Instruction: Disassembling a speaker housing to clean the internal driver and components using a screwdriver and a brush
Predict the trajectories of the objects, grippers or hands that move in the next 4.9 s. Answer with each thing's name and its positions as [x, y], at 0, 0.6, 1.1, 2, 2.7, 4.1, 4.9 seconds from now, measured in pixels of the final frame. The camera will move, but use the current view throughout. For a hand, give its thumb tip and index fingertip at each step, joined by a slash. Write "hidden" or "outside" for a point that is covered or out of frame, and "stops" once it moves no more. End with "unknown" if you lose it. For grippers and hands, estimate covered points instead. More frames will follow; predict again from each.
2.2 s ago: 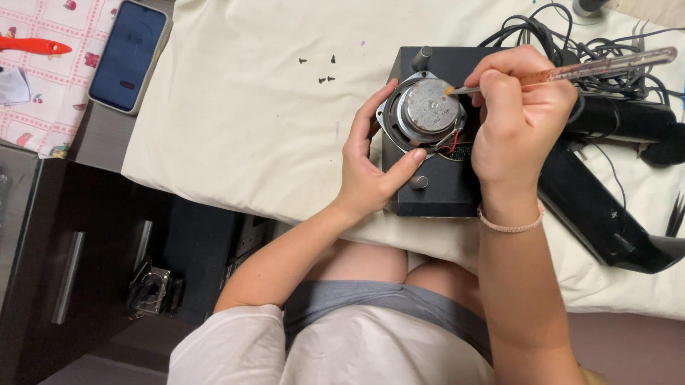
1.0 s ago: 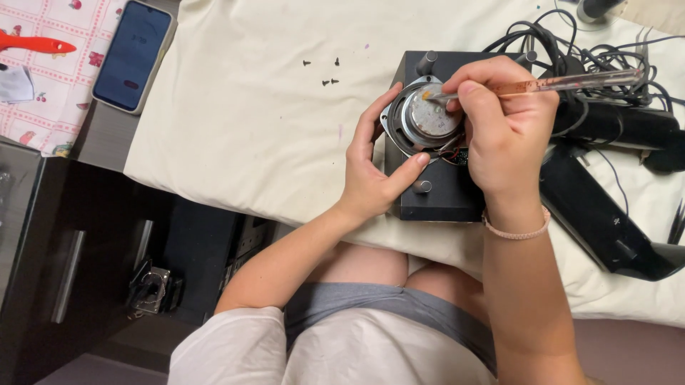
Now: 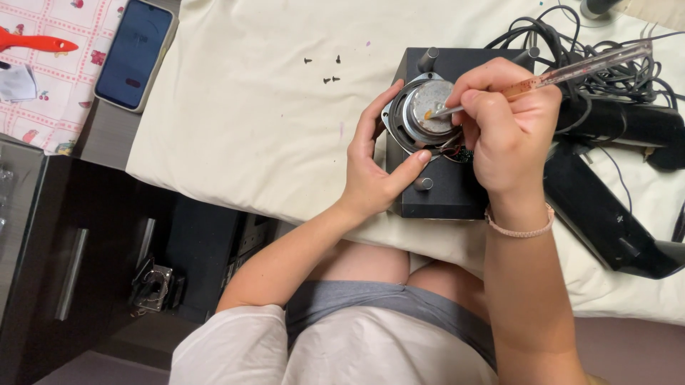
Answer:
small brush with clear handle: [538, 81] [560, 74] [572, 70] [549, 77] [529, 83] [546, 77] [541, 77]
right hand: [471, 93]/[451, 106] [492, 91]/[471, 102] [499, 82]/[478, 95] [481, 69]/[462, 80] [464, 84]/[446, 92] [477, 80]/[458, 84] [477, 98]/[457, 109]

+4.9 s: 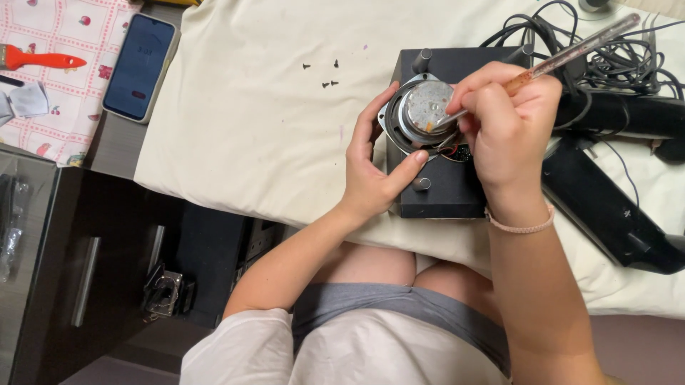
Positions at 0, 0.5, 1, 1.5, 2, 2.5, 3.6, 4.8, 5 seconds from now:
small brush with clear handle: [533, 74] [545, 75] [556, 73] [558, 68] [566, 67] [569, 70] [536, 74] [498, 195] [501, 195]
left hand: [422, 151]/[391, 91] [423, 151]/[392, 91] [422, 152]/[391, 92] [422, 152]/[392, 92] [422, 152]/[392, 92] [422, 152]/[392, 93] [420, 152]/[390, 92] [408, 163]/[375, 115] [408, 164]/[374, 88]
right hand: [470, 97]/[451, 108] [477, 80]/[458, 87] [488, 75]/[469, 85] [492, 90]/[474, 103] [497, 72]/[480, 82] [506, 81]/[490, 96] [467, 86]/[450, 104] [463, 150]/[464, 148] [463, 150]/[465, 148]

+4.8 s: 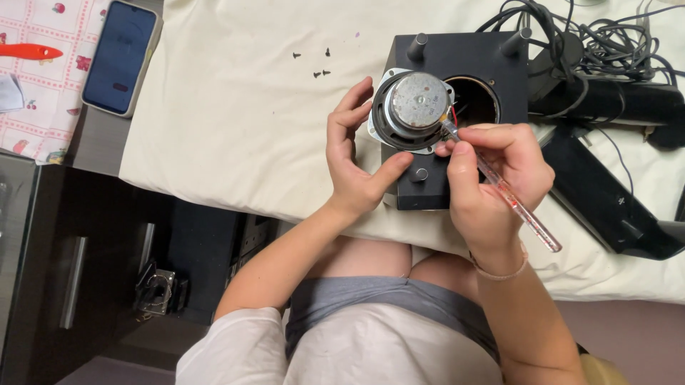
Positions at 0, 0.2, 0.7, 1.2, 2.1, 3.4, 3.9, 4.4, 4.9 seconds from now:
small brush with clear handle: [501, 185] [504, 185] [499, 190] [516, 136] [466, 25] [553, 38] [559, 129] [521, 163] [522, 150]
left hand: [408, 153]/[372, 104] [407, 154]/[372, 75] [416, 146]/[391, 70] [415, 145]/[378, 61] [416, 144]/[390, 67] [415, 143]/[390, 67] [416, 145]/[385, 63] [416, 145]/[389, 68] [417, 144]/[391, 70]
right hand: [465, 139]/[465, 136] [465, 139]/[467, 137] [454, 143]/[448, 143] [439, 126]/[429, 124] [426, 44]/[428, 67] [486, 55]/[478, 68] [480, 120]/[470, 121] [475, 147]/[473, 141] [481, 129]/[481, 123]

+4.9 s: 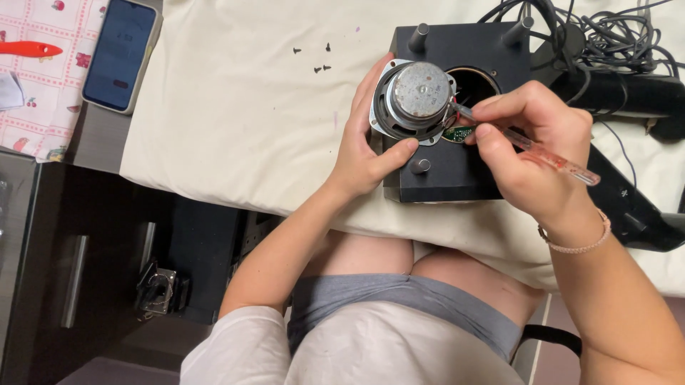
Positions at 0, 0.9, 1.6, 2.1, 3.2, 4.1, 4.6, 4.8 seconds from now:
round metal speaker driver: [415, 97] [435, 101] [433, 99] [410, 102] [427, 92] [424, 112] stops
small brush with clear handle: [522, 142] [535, 184] [551, 15] [489, 18] [531, 132] [502, 183] [493, 195] [494, 213]
left hand: [417, 138]/[390, 64] [436, 151]/[407, 48] [431, 149]/[404, 41] [404, 149]/[391, 48] [411, 119]/[391, 66] [452, 163]/[393, 73] [444, 165]/[394, 75] [443, 165]/[394, 77]
right hand: [481, 122]/[480, 116] [483, 155]/[472, 151] [484, 27]/[473, 46] [466, 16]/[463, 35] [494, 109]/[515, 91] [475, 159]/[475, 137] [471, 166]/[466, 150] [472, 180]/[467, 166]

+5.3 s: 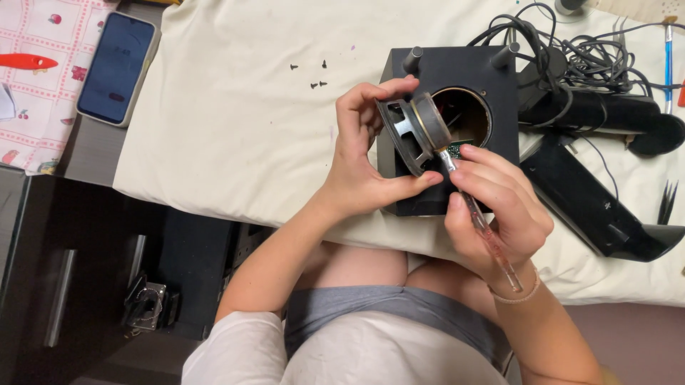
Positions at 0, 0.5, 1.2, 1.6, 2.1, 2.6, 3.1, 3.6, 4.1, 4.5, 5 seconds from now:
round metal speaker driver: [414, 129] [406, 122] [404, 121] [425, 137] [426, 155] [395, 133] [398, 123] [404, 128] [410, 132] [421, 141] [435, 139]
small brush with clear handle: [481, 219] [473, 211] [488, 217] [560, 174] [588, 82] [534, 86] [512, 161] [525, 190] [533, 196] [536, 201] [575, 180]
left hand: [436, 177]/[387, 97] [428, 171]/[376, 91] [407, 160]/[373, 64] [425, 196]/[405, 75] [415, 213]/[421, 95] [368, 170]/[389, 58] [370, 154]/[386, 90] [412, 172]/[376, 109] [430, 177]/[392, 95] [452, 187]/[402, 103] [447, 178]/[412, 109]
right hand: [459, 188]/[456, 175] [452, 182]/[452, 168] [455, 179]/[448, 171] [487, 164]/[476, 163] [507, 104]/[503, 105] [482, 89]/[470, 89] [463, 131]/[469, 123] [475, 154]/[481, 151] [485, 157]/[493, 157] [484, 160]/[489, 158] [525, 162]/[508, 156]

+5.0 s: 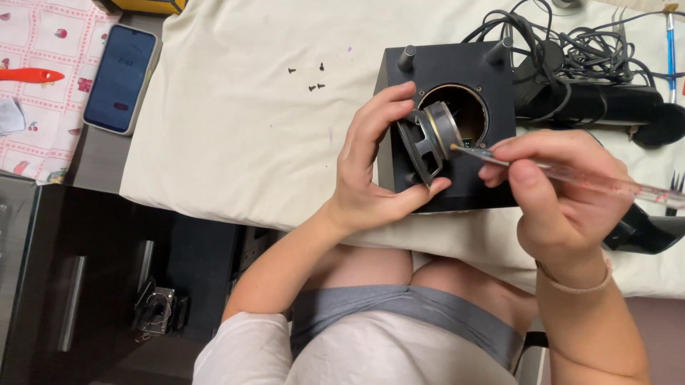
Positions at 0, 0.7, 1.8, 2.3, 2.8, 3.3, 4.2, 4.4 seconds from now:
round metal speaker driver: [429, 138] [440, 148] [447, 83] [460, 111] [502, 170] [493, 206] [474, 170] [464, 143]
small brush with clear handle: [570, 174] [563, 63] [563, 146] [598, 202] outside outside [658, 216] [574, 197]
left hand: [443, 176]/[404, 108] [442, 184]/[424, 127] [440, 121]/[410, 26] [428, 59]/[484, 38] [495, 152]/[526, 111] [472, 182]/[523, 162] [429, 136]/[479, 95] [404, 121]/[460, 83]
right hand: [519, 158]/[503, 153] [508, 79]/[501, 86] [498, 141]/[519, 127] [604, 200]/[603, 108] [658, 165]/[604, 153] [644, 231]/[570, 213] [605, 209]/[565, 187] [556, 185]/[536, 153]

